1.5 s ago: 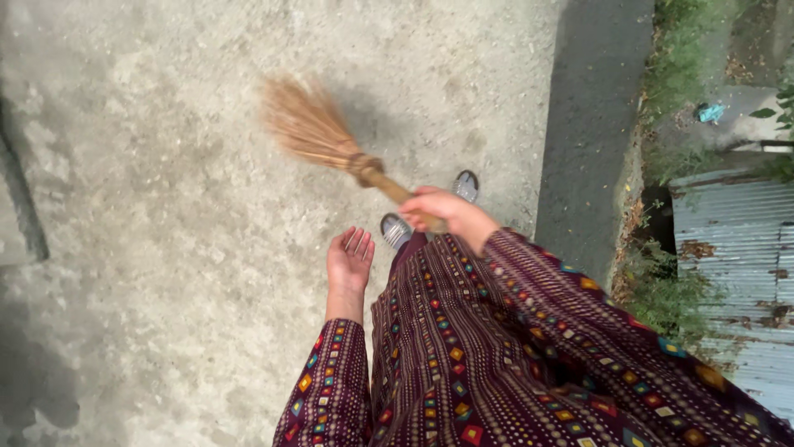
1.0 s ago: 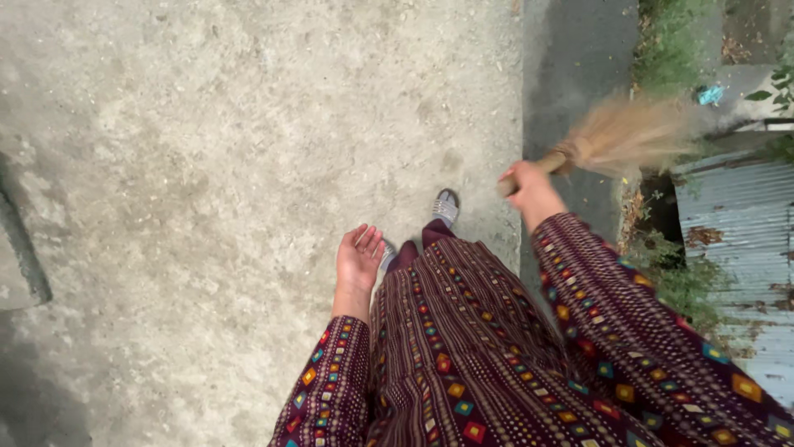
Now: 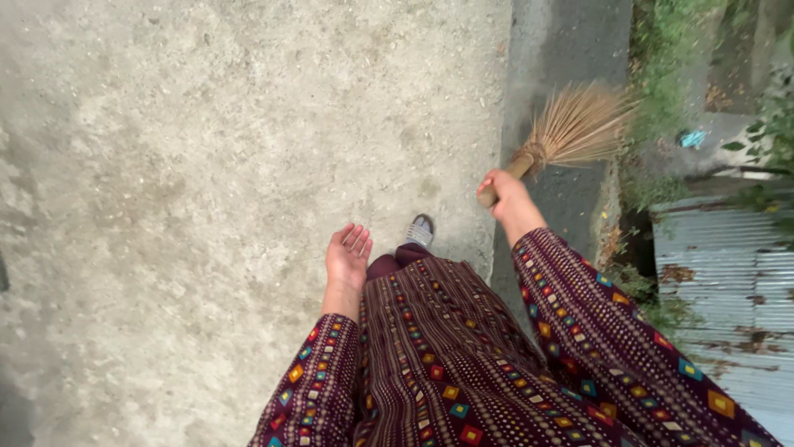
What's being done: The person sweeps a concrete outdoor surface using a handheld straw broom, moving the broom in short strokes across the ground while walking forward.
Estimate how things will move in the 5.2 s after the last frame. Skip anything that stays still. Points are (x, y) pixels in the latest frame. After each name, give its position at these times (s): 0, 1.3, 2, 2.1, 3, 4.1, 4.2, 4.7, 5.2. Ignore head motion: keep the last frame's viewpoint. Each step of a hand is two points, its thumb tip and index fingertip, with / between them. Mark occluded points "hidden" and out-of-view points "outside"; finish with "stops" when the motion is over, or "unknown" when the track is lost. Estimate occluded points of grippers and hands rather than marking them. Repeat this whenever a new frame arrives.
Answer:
straw hand broom: (548, 147) (356, 168) (335, 159) (317, 147) (129, 192) (95, 47) (106, 108) (46, 165) (79, 26)
left hand: (342, 231)/(353, 225) (211, 198)/(226, 191) (165, 218)/(178, 206) (155, 227)/(167, 215) (150, 251)/(158, 240) (56, 230)/(68, 219) (55, 237)/(66, 227) (49, 242)/(60, 231) (50, 256)/(62, 244)
right hand: (487, 175)/(491, 176) (353, 181)/(357, 183) (327, 159)/(330, 162) (309, 156)/(314, 157) (178, 185)/(185, 185) (166, 107)/(145, 117) (181, 157)/(172, 160) (104, 145)/(118, 145) (141, 106)/(139, 103)

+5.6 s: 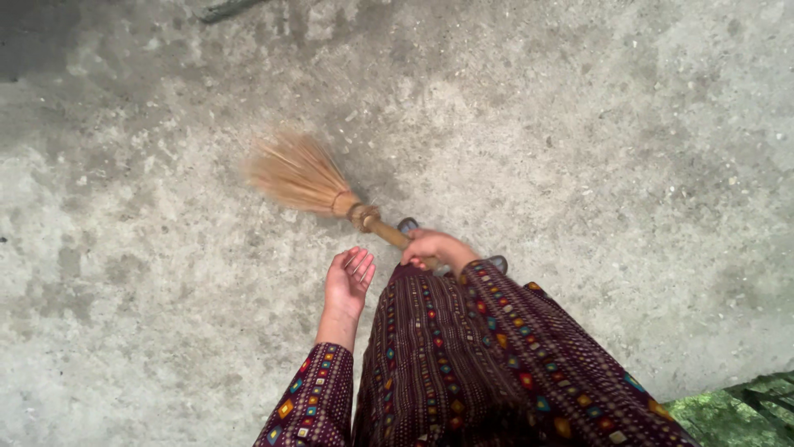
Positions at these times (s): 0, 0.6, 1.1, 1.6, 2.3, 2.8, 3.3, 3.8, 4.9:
straw hand broom: (347, 206) (494, 113) (502, 61) outside (670, 0) outside (788, 59) outside outside
left hand: (345, 253)/(357, 250) (374, 213)/(385, 211) (450, 127)/(461, 127) (485, 67)/(496, 70) outside outside outside outside outside
right hand: (406, 261)/(404, 247) (475, 185)/(476, 189) (539, 107)/(541, 113) (569, 76)/(576, 80) (639, 39)/(641, 45) outside (746, 89)/(753, 96) outside outside

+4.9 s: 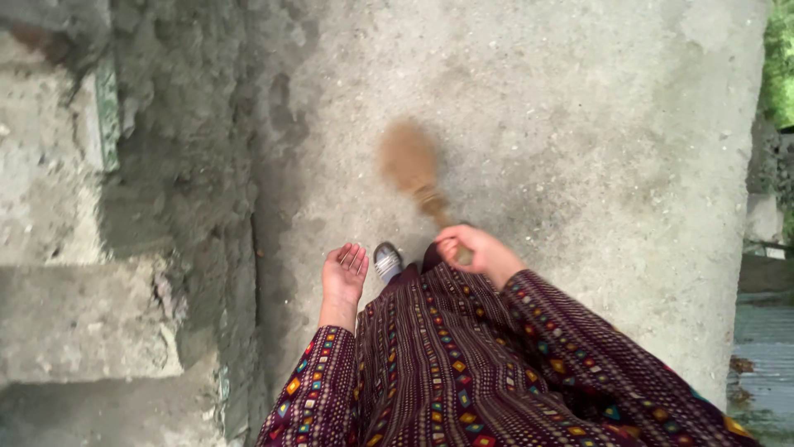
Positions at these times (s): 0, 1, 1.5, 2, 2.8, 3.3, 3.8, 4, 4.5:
straw hand broom: (424, 191) outside outside outside outside outside outside outside outside
left hand: (339, 249)/(349, 246) (472, 49)/(483, 49) outside (364, 39)/(367, 53) outside outside outside outside outside
right hand: (438, 237)/(449, 237) (650, 17)/(661, 26) outside (452, 22)/(457, 26) outside outside outside outside outside

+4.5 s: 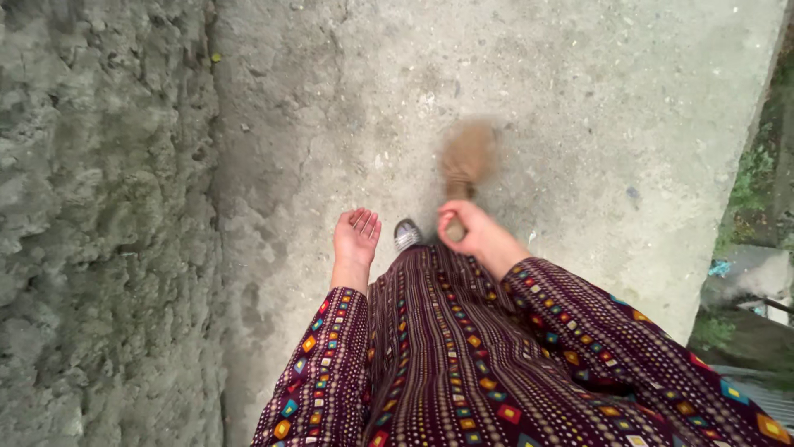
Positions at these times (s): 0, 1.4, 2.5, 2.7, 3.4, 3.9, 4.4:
straw hand broom: (462, 179) outside outside outside outside outside outside
left hand: (352, 213)/(362, 212) (415, 73)/(422, 76) outside outside outside outside outside
right hand: (442, 209)/(451, 212) (489, 9)/(489, 15) outside outside outside outside outside

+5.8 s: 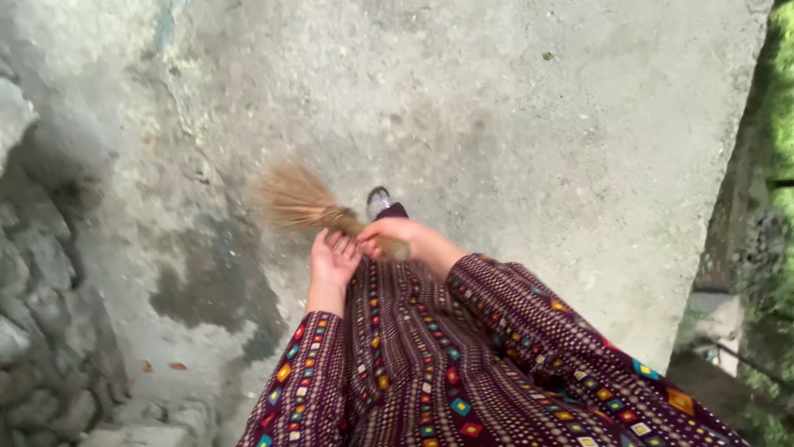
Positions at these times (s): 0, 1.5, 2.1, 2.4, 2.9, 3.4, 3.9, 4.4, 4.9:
straw hand broom: (330, 216) (658, 63) outside outside outside outside outside outside outside
left hand: (323, 232)/(341, 231) (480, 67)/(489, 75) outside/(516, 3) outside outside outside outside outside outside
right hand: (364, 234)/(370, 236) (648, 92)/(644, 97) outside outside outside outside outside outside outside

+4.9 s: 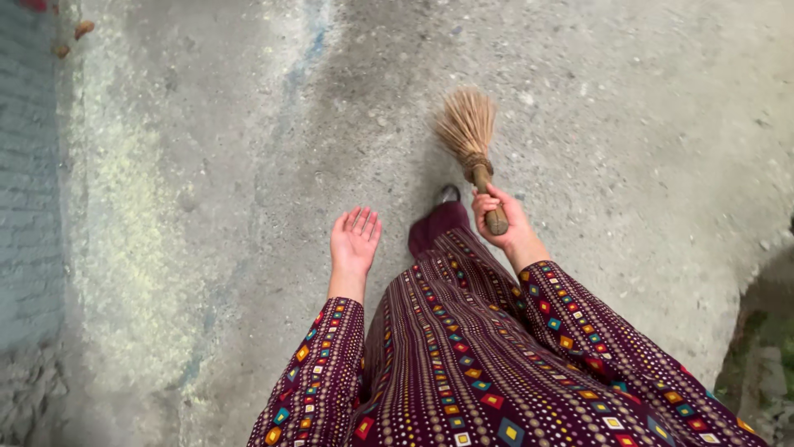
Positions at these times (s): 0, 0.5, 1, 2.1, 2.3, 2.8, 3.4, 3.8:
straw hand broom: (474, 159) (470, 113) (465, 57) outside outside outside outside outside
left hand: (345, 214)/(359, 209) (377, 104)/(388, 104) (383, 25)/(398, 28) outside outside outside outside outside
right hand: (492, 185)/(480, 191) (485, 104)/(488, 109) (495, 37)/(479, 51) outside outside outside outside outside

